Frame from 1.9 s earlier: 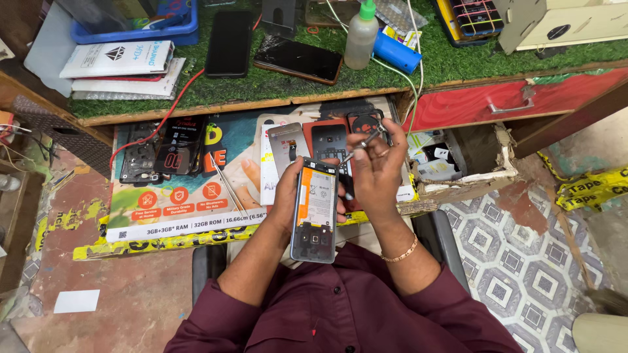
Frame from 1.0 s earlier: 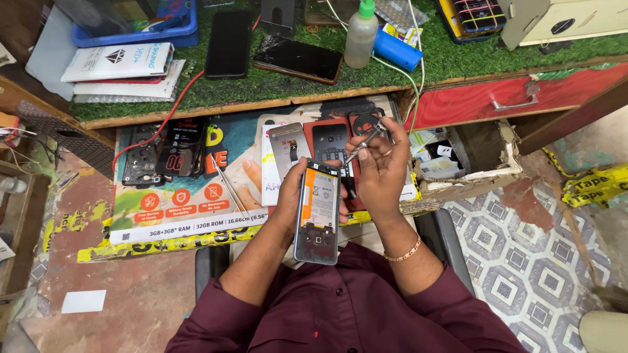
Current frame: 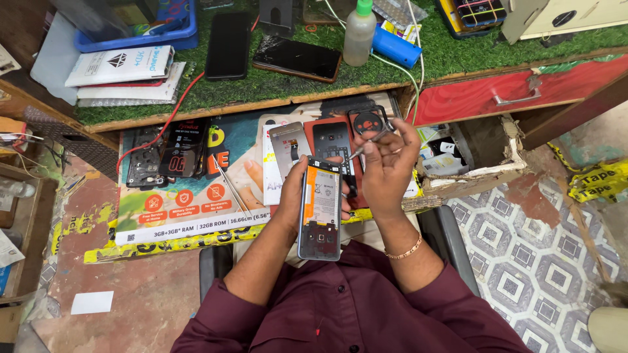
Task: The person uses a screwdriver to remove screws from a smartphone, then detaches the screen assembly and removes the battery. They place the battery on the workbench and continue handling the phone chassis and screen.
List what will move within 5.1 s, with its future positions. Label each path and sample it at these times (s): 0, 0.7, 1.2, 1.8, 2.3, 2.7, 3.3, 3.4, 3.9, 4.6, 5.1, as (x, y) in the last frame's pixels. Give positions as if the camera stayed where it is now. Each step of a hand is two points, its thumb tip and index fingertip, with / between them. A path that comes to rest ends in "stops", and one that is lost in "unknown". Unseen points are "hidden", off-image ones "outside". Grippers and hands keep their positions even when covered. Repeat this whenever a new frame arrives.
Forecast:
opened smartphone with exposed battery: (321, 211) (320, 211) (319, 212) (318, 212) (318, 212) (319, 210) (319, 210) (318, 210) (320, 211) (314, 213) (307, 219)
silver precision screwdriver: (370, 142) (370, 143) (371, 145) (373, 146) (374, 145) (376, 144) (373, 143) (379, 143) (371, 145) (370, 167) (378, 181)
left hand: (302, 155)/(342, 160) (302, 156)/(342, 161) (301, 156)/(343, 161) (302, 156)/(343, 161) (302, 156)/(341, 162) (300, 156)/(340, 157) (305, 155)/(346, 160) (305, 154)/(345, 161) (308, 156)/(346, 155) (308, 157)/(340, 167) (317, 160)/(344, 183)
right hand: (366, 143)/(391, 121) (368, 144)/(394, 118) (359, 146)/(397, 120) (367, 146)/(397, 123) (363, 144)/(398, 119) (373, 144)/(405, 119) (366, 146)/(397, 119) (374, 144)/(415, 122) (363, 147)/(399, 125) (366, 162)/(375, 175) (378, 185)/(382, 178)

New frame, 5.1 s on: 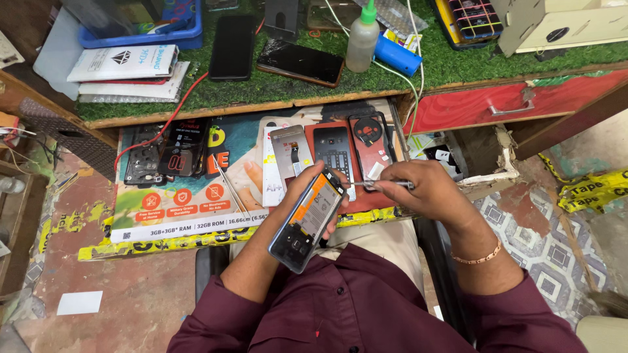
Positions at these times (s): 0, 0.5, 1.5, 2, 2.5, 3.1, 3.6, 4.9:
opened smartphone with exposed battery: (308, 220) (306, 219) (309, 214) (311, 215) (310, 213) (316, 214) stops
silver precision screwdriver: (380, 183) (377, 174) (356, 153) (357, 153) (361, 144) (359, 140) (361, 140) (369, 145)
left hand: (320, 161)/(346, 184) (317, 161)/(345, 186) (306, 158)/(336, 172) (306, 157)/(337, 169) (304, 155)/(337, 168) (305, 153)/(338, 166) (308, 155)/(342, 166) (312, 156)/(346, 166)
right hand: (380, 188)/(383, 181) (373, 178)/(388, 159) (351, 156)/(373, 135) (346, 156)/(368, 134) (353, 146)/(377, 122) (353, 146)/(375, 118) (360, 142)/(380, 115) (357, 147)/(392, 119)

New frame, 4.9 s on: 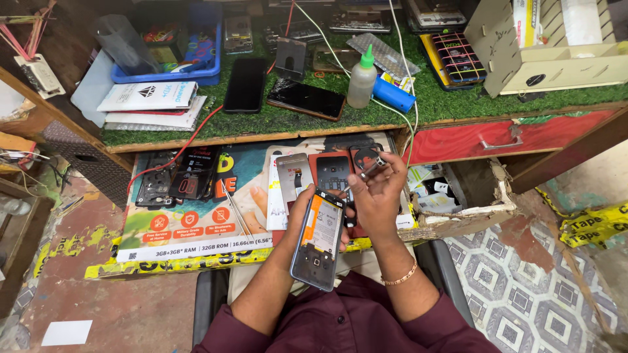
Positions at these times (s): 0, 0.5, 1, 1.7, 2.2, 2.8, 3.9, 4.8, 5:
right hand: (353, 176)/(383, 153) (363, 175)/(383, 151) (351, 181)/(383, 156) (356, 179)/(388, 154) (354, 177)/(383, 154) (367, 174)/(397, 156) (358, 175)/(389, 154) (350, 178)/(389, 163) (346, 181)/(381, 165)

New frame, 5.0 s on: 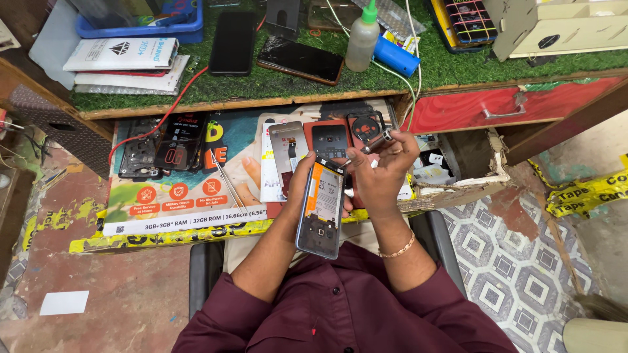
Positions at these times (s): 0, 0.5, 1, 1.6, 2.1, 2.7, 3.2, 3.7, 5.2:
right hand: (351, 150)/(391, 133) (358, 151)/(389, 133) (361, 147)/(392, 125) (357, 149)/(384, 126) (356, 148)/(382, 122) (360, 145)/(397, 123) (363, 147)/(394, 122) (370, 147)/(395, 124) (361, 148)/(394, 120)

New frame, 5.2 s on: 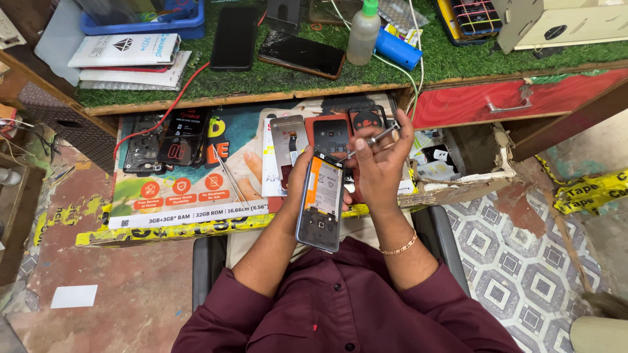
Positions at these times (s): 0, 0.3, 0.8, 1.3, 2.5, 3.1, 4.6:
right hand: (361, 143)/(394, 114) (381, 143)/(418, 115) (376, 138)/(414, 115) (365, 139)/(400, 120) (352, 148)/(393, 128) (361, 148)/(389, 126) (358, 147)/(383, 122)

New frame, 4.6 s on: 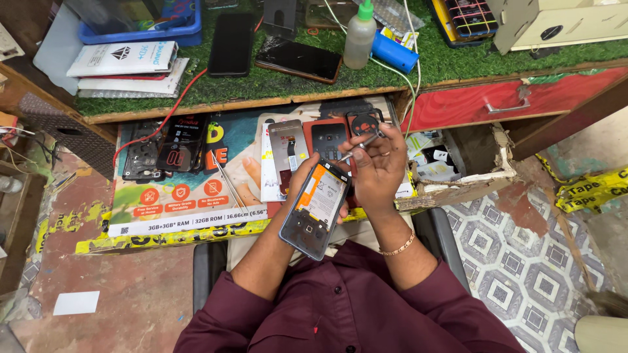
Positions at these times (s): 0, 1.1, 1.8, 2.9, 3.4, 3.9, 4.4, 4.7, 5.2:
silver precision screwdriver: (360, 147) (369, 147) (369, 142) (369, 141) (377, 141) (369, 145) (372, 147) (373, 149) (371, 156)
left hand: (316, 153)/(347, 167) (317, 153)/(350, 166) (316, 154)/(352, 163) (316, 154)/(351, 163) (313, 154)/(345, 154) (313, 152)/(348, 155) (319, 152)/(351, 160) (321, 151)/(353, 161) (323, 156)/(351, 178)
right hand: (355, 151)/(380, 126) (363, 145)/(394, 122) (366, 147)/(394, 123) (367, 144)/(396, 122) (372, 144)/(406, 123) (363, 146)/(399, 125) (369, 142)/(397, 127) (367, 141)/(392, 134) (375, 153)/(382, 168)

